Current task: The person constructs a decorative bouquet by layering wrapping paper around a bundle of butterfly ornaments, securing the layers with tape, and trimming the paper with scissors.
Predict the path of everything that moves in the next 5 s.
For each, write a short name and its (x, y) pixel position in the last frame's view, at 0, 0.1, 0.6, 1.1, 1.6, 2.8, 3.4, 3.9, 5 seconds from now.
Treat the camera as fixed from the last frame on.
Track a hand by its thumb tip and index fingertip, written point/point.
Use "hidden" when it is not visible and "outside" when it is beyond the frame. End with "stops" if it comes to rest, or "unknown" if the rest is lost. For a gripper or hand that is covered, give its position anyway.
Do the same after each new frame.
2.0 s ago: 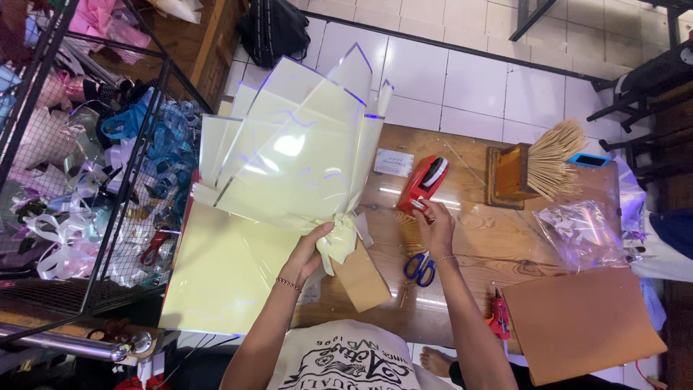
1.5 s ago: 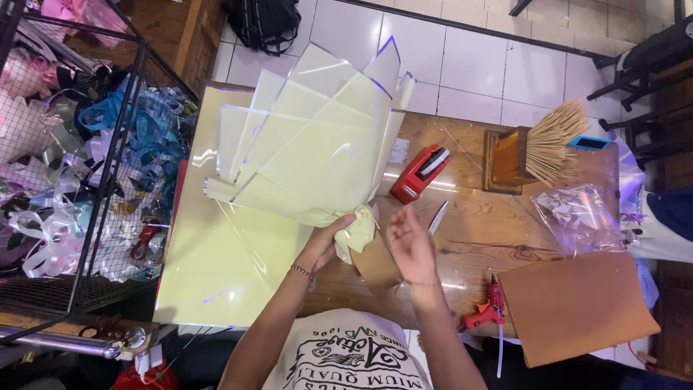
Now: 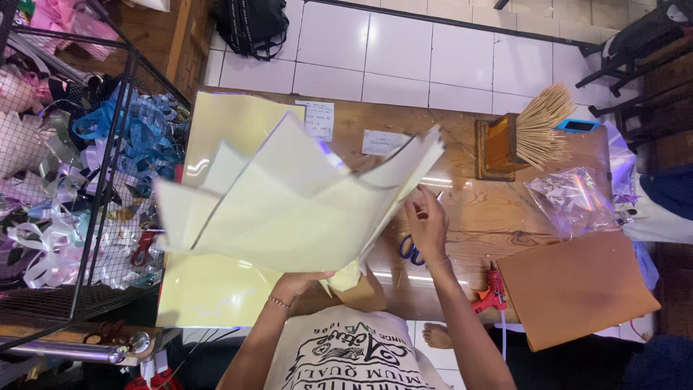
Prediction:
butterfly bouquet wrapped in cream and brown paper: (303, 217) (287, 224) (279, 193) (285, 175) (362, 230) (350, 157) (330, 148) (333, 143) (312, 171)
left hand: (338, 270)/(328, 248) (331, 272)/(325, 251) (317, 264)/(324, 243) (318, 253)/(323, 228) (300, 193)/(341, 171) (296, 177)/(290, 152) (330, 231)/(334, 203) (320, 218)/(330, 214) (342, 221)/(334, 218)
right hand: (410, 199)/(419, 184) (408, 194)/(414, 174) (396, 195)/(396, 184) (429, 170)/(429, 164) (474, 27)/(490, 33) (304, 282)/(304, 298) (358, 225)/(357, 225) (352, 219)/(346, 216) (398, 194)/(401, 182)

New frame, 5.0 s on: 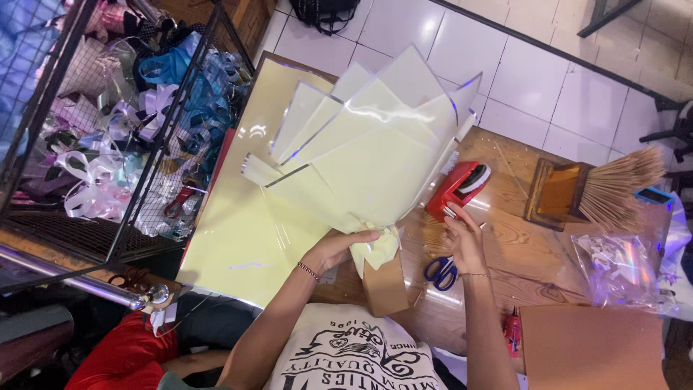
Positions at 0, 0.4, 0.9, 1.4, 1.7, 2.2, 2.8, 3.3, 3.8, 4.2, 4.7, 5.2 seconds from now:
butterfly bouquet wrapped in cream and brown paper: (368, 173) (359, 183) (365, 184) (393, 191) (386, 206) (380, 218) (397, 191) (332, 144) (325, 143) (325, 140) (313, 149) (317, 194)
left hand: (389, 235)/(375, 224) (386, 247)/(371, 227) (388, 261)/(368, 237) (405, 279)/(380, 235) (408, 280)/(386, 235) (404, 290)/(380, 233) (392, 278)/(383, 234) (341, 224)/(343, 207) (323, 220)/(333, 213) (306, 212)/(324, 203) (281, 231)/(302, 215) (280, 241)/(298, 233)
right hand: (445, 216)/(450, 204) (448, 216)/(448, 217) (446, 218)/(449, 215) (377, 238)/(371, 175) (365, 221)/(349, 194) (365, 214)/(358, 210) (443, 198)/(475, 188) (442, 217)/(457, 206) (449, 211)/(451, 207) (440, 218)/(442, 215) (551, 270)/(541, 255) (471, 269)/(426, 253)

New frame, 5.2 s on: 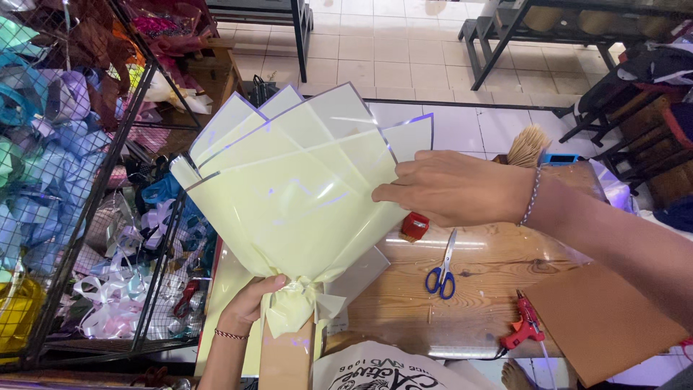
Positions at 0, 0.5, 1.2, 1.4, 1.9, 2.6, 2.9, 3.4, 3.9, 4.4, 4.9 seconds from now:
butterfly bouquet wrapped in cream and brown paper: (301, 211) (301, 203) (302, 206) (301, 185) (371, 180) (347, 213) (337, 229) (334, 227) (337, 228) (343, 218) (327, 216)
left hand: (284, 279)/(299, 273) (289, 279)/(296, 263) (293, 283)/(304, 261) (319, 258)/(317, 254) (355, 271)/(340, 249) (351, 258)/(342, 253) (357, 259)/(334, 271) (355, 256)/(324, 268) (357, 259)/(333, 269) (370, 293)/(351, 263) (354, 273)/(344, 254)
right hand: (414, 199)/(381, 199) (427, 197)/(410, 196) (458, 116)/(514, 124) (398, 254)/(398, 238) (368, 264)/(377, 230) (360, 267)/(368, 255) (360, 268)/(355, 264) (363, 282)/(354, 271) (365, 283)/(354, 275) (414, 217)/(398, 210) (374, 282)/(373, 267)

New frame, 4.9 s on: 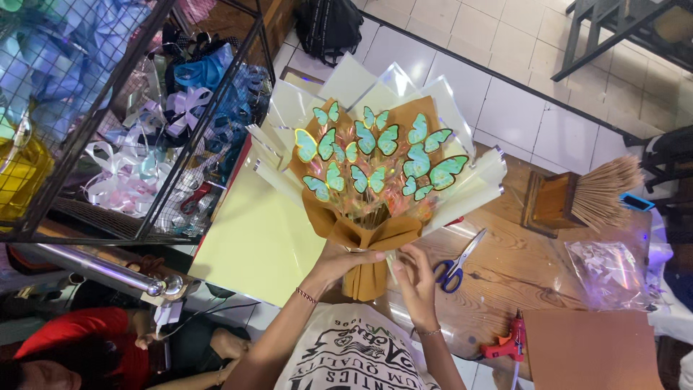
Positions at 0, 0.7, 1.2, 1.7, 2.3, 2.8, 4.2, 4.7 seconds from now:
butterfly bouquet wrapped in cream and brown paper: (374, 179) (435, 173) (398, 178) (405, 221) stops
blue-handled scissors: (457, 264) (457, 264) (457, 264) (457, 264) (457, 264) (457, 265) (430, 252) (428, 259)
cream wrapping paper sheet: (290, 222) (290, 222) (308, 215) (276, 199) (379, 165) (365, 145) (373, 159) (379, 173)
left hand: (386, 253)/(377, 225) (391, 270)/(381, 235) (297, 241)/(277, 227) (279, 225)/(257, 209) (365, 238)/(360, 215) (380, 205)/(379, 189) (396, 217)/(390, 197) (395, 233)/(391, 212)
right hand: (396, 263)/(400, 247) (416, 236)/(425, 224) (396, 220)/(414, 212) (370, 232)/(395, 210) (396, 225)/(410, 205) (446, 282)/(459, 283) (450, 267)/(404, 274) (439, 273)/(409, 274)

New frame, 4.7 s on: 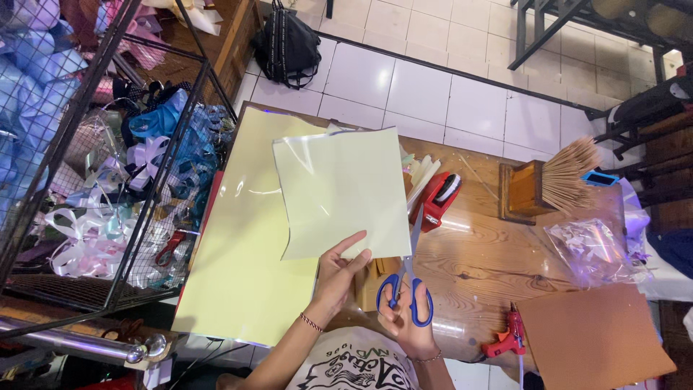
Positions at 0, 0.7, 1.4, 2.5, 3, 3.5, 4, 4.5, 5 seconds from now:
blue-handled scissors: (408, 271) (407, 274) (408, 262) (418, 260) (460, 259) (455, 287) stops
cream wrapping paper sheet: (343, 195) (348, 196) (340, 214) (355, 264) (356, 300) (278, 303) (332, 272) (448, 281) (361, 259)
cream wrapping paper sheet: hidden hidden hidden hidden hidden hidden (299, 247) (286, 253) (267, 247)
left hand: (370, 251)/(365, 230) (370, 257)/(364, 236) (361, 274)/(358, 253) (361, 329)/(358, 303) (345, 353)/(342, 327) (289, 311)/(262, 284) (296, 302)/(279, 279) (316, 312)/(306, 295) (330, 286)/(358, 282)
right hand: (421, 283)/(392, 289) (418, 271)/(394, 288) (411, 248)/(381, 249) (425, 249)/(398, 235) (463, 258)/(447, 274) (424, 296)/(424, 287) (349, 291)/(351, 274) (481, 310)/(512, 269) (402, 314)/(411, 251)

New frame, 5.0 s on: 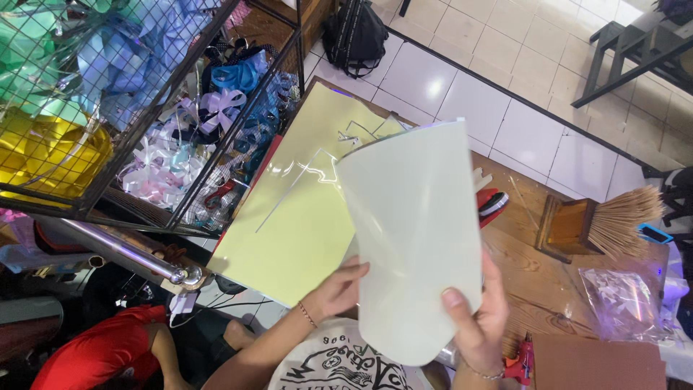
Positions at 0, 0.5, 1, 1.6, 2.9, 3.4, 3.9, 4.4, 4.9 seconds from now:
cream wrapping paper sheet: (417, 238) (384, 208) (374, 208) (425, 213) (403, 199) (395, 198) (391, 207) (395, 224) (410, 217)
left hand: (368, 261)/(393, 265) (364, 229)/(356, 219) (345, 209)/(384, 214) (403, 212)/(400, 209) (398, 205)/(404, 203) (390, 209)/(394, 200) (389, 213)/(396, 219) (393, 229)/(392, 245) (402, 225)/(389, 213)
right hand: (445, 298)/(463, 245) (342, 283)/(379, 226) (398, 248)/(399, 227) (462, 256)/(495, 239) (414, 231)/(415, 225) (411, 234)/(412, 230) (403, 240)/(407, 238) (416, 247)/(423, 228) (451, 246)/(461, 232)

